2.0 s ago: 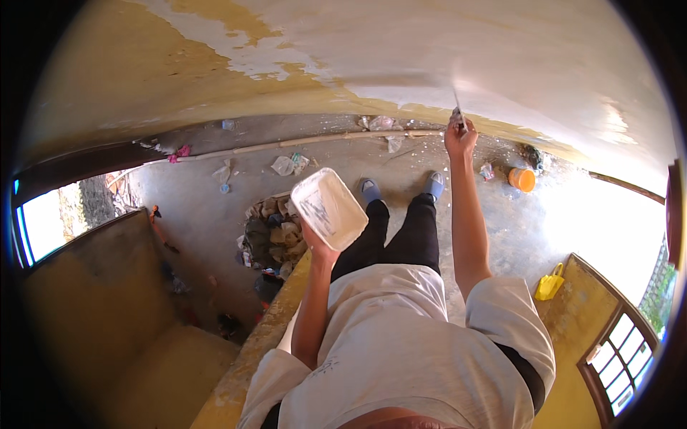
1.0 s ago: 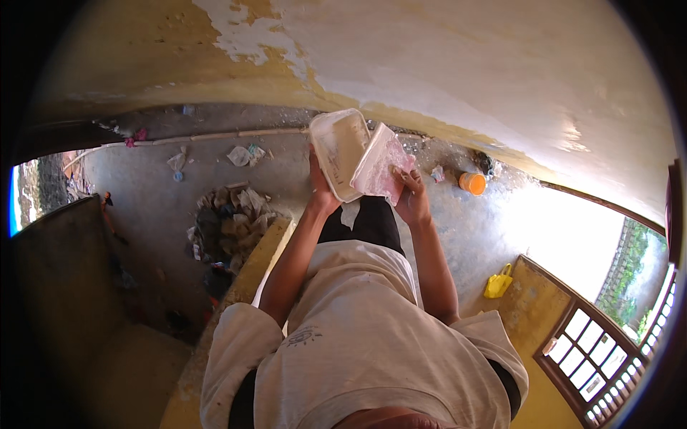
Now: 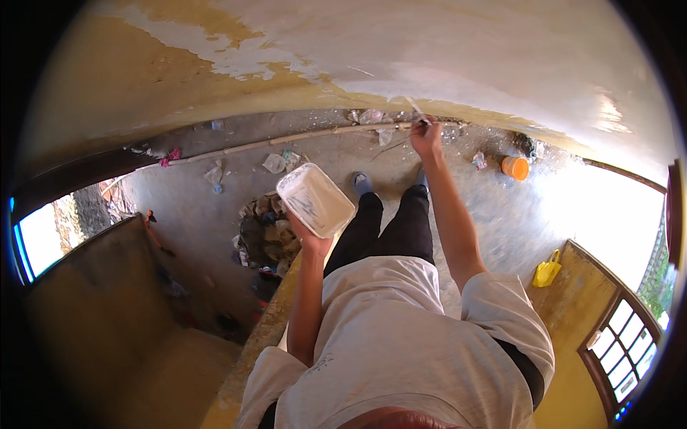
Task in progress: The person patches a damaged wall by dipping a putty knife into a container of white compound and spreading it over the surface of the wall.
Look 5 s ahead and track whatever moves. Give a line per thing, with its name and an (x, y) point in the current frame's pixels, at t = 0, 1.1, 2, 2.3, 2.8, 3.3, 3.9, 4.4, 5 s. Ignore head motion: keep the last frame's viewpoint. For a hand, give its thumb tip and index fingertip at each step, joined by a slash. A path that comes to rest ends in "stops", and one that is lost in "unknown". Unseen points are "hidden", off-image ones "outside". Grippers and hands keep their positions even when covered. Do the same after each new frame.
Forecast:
white plastic compound container: (316, 201) (332, 204) (323, 203) (318, 208) (325, 195) (314, 204) (331, 188) (311, 198) (333, 175)
wide putty knife: (416, 110) (365, 96) (338, 86) (384, 76) (404, 99) (353, 74) (464, 102) (333, 71) (462, 97)
left hand: (288, 205)/(306, 186) (305, 200)/(323, 184) (296, 204)/(315, 186) (292, 212)/(310, 194) (299, 195)/(317, 178) (289, 209)/(307, 188) (302, 186)/(323, 169) (285, 204)/(301, 184) (305, 172)/(327, 153)
right hand: (425, 114)/(421, 112) (376, 99)/(371, 96) (348, 89)/(344, 87) (396, 79)/(393, 77) (415, 104)/(410, 100) (367, 75)/(364, 73) (468, 109)/(464, 104) (346, 75)/(343, 74) (473, 106)/(468, 99)

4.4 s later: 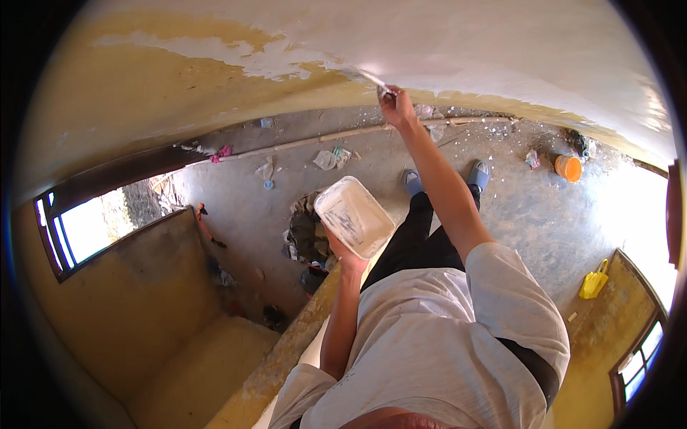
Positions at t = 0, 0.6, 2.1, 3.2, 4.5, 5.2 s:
white plastic compound container: (354, 217) (371, 197) (412, 178) (389, 199) (386, 200) (379, 200)
wide putty knife: (376, 82) (513, 104) (467, 195) (508, 87) (489, 94) (501, 91)
left hand: (326, 222)/(345, 202) (342, 195)/(366, 175) (373, 170)/(414, 156) (359, 194)/(381, 177) (353, 197)/(378, 177) unknown
right hand: (390, 84)/(387, 84) (526, 114)/(520, 106) (488, 208)/(482, 189) (517, 98)/(513, 91) (501, 99)/(497, 97) (507, 98)/(501, 90)

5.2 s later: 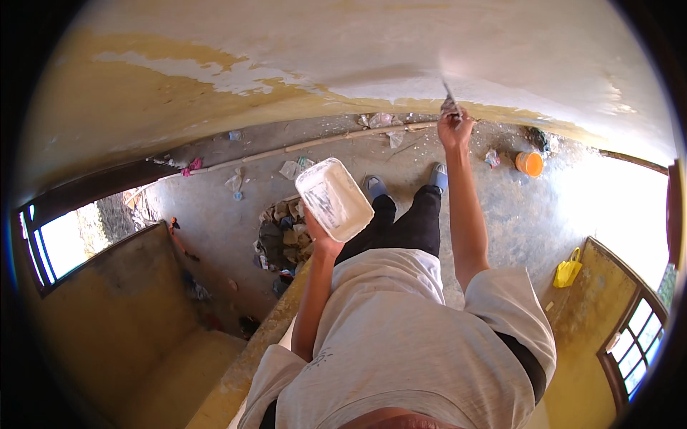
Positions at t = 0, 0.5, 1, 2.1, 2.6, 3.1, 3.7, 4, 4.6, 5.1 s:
white plastic compound container: (334, 199) (330, 199) (336, 202) (321, 198) (313, 205) (311, 211) (343, 189) (308, 197) (341, 171) (342, 160)
wide putty knife: (449, 98) (392, 73) (431, 98) (450, 81) (352, 102) (371, 77) (461, 109) (354, 141) (360, 166) (384, 174)
right hand: (455, 104)/(449, 97) (409, 76)/(403, 74) (438, 107)/(433, 102) (466, 91)/(461, 87) (368, 100)/(365, 101) (391, 80)/(387, 79) (468, 117)/(462, 110) (379, 141)/(366, 139) (364, 176)/(364, 169) (400, 190)/(396, 178)

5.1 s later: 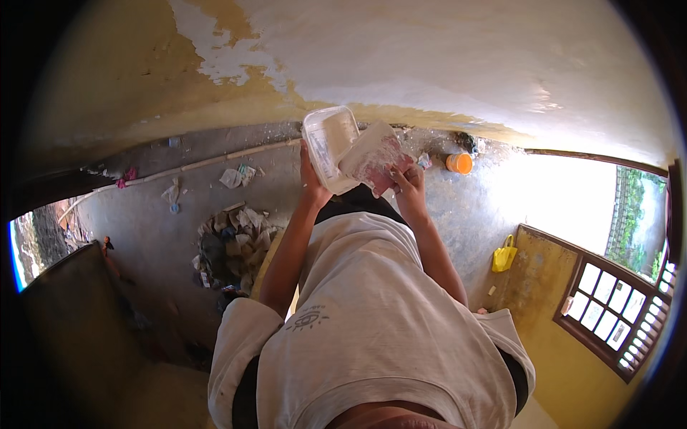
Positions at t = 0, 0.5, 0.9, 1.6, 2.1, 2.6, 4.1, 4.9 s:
white plastic compound container: (332, 148) (294, 143) (294, 128) (294, 130) (307, 121) (323, 112) (291, 131) (299, 127)
wide putty knife: (375, 158) (370, 93) (423, 51) (369, 58) (462, 58) (391, 89) (386, 39) (358, 73)
left hand: (301, 143)/(330, 130) (267, 147)/(285, 130) (268, 137)/(282, 118) (269, 142)/(284, 121) (280, 129)/(297, 111) (297, 114)/(315, 99) (266, 143)/(279, 121) (271, 136)/(288, 116)
right hand: (390, 170)/(385, 161) (387, 100)/(378, 96) (438, 62)/(429, 57) (389, 67)/(381, 63) (478, 77)/(468, 68) (406, 94)/(398, 91) (408, 47)/(397, 43) (376, 76)/(368, 75)

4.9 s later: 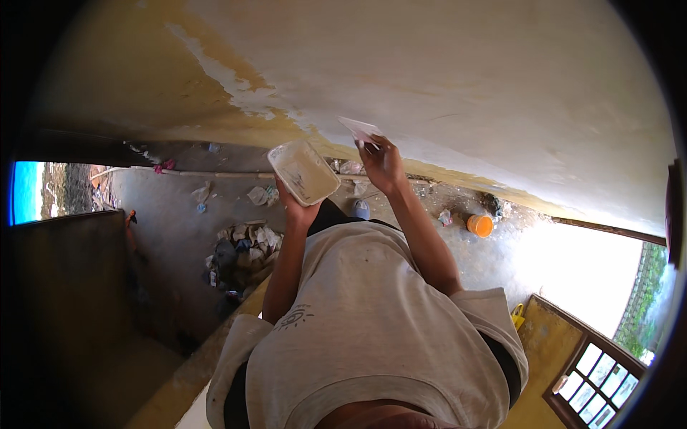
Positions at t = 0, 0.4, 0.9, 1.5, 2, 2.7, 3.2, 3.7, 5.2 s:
wide putty knife: (362, 130) (400, 99) (339, 125) (413, 96) (370, 136) (380, 109) (474, 151) (330, 125) (327, 118)
left hand: (277, 176)/(297, 159) (273, 180)/(291, 163) (270, 187)/(289, 170) (277, 179)/(295, 162) (275, 185)/(295, 169) (277, 179)/(297, 164) (287, 172)/(310, 159) (274, 190)/(289, 174) (269, 183)/(286, 165)
right hand: (377, 135)/(371, 132) (424, 111)/(413, 103) (358, 129)/(351, 126) (436, 114)/(428, 103) (388, 143)/(378, 137) (401, 120)/(392, 112) (479, 169)/(472, 152) (340, 129)/(336, 127) (346, 121)/(339, 120)

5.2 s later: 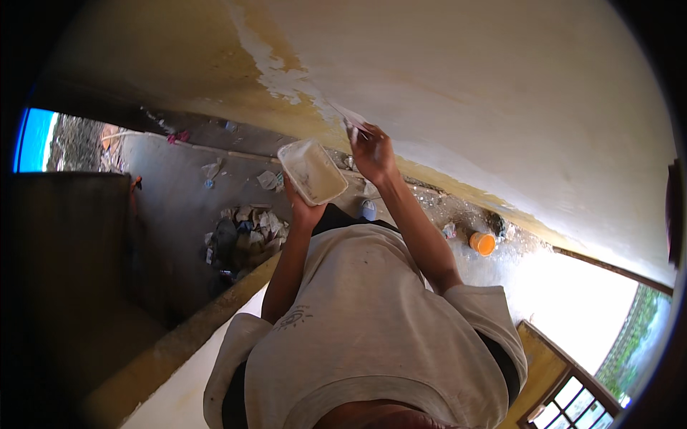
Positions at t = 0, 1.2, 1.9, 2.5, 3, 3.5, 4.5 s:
white plastic compound container: (312, 172) (274, 153) (264, 147) (273, 149) (287, 146) (282, 150) (362, 180)
wide putty knife: (352, 118) (350, 73) (330, 70) (333, 112) (432, 102) (332, 95) (489, 167)
left hand: (285, 173)/(305, 158) (248, 156)/(270, 143) (238, 152)/(258, 138) (247, 153)/(266, 139) (259, 146)/(282, 134) (255, 150)/(275, 138) (337, 176)/(358, 165)
right hand: (370, 123)/(363, 122) (373, 77)/(364, 77) (351, 77)/(339, 74) (344, 120)/(338, 118) (441, 128)/(432, 110) (347, 108)/(343, 105) (495, 181)/(490, 170)

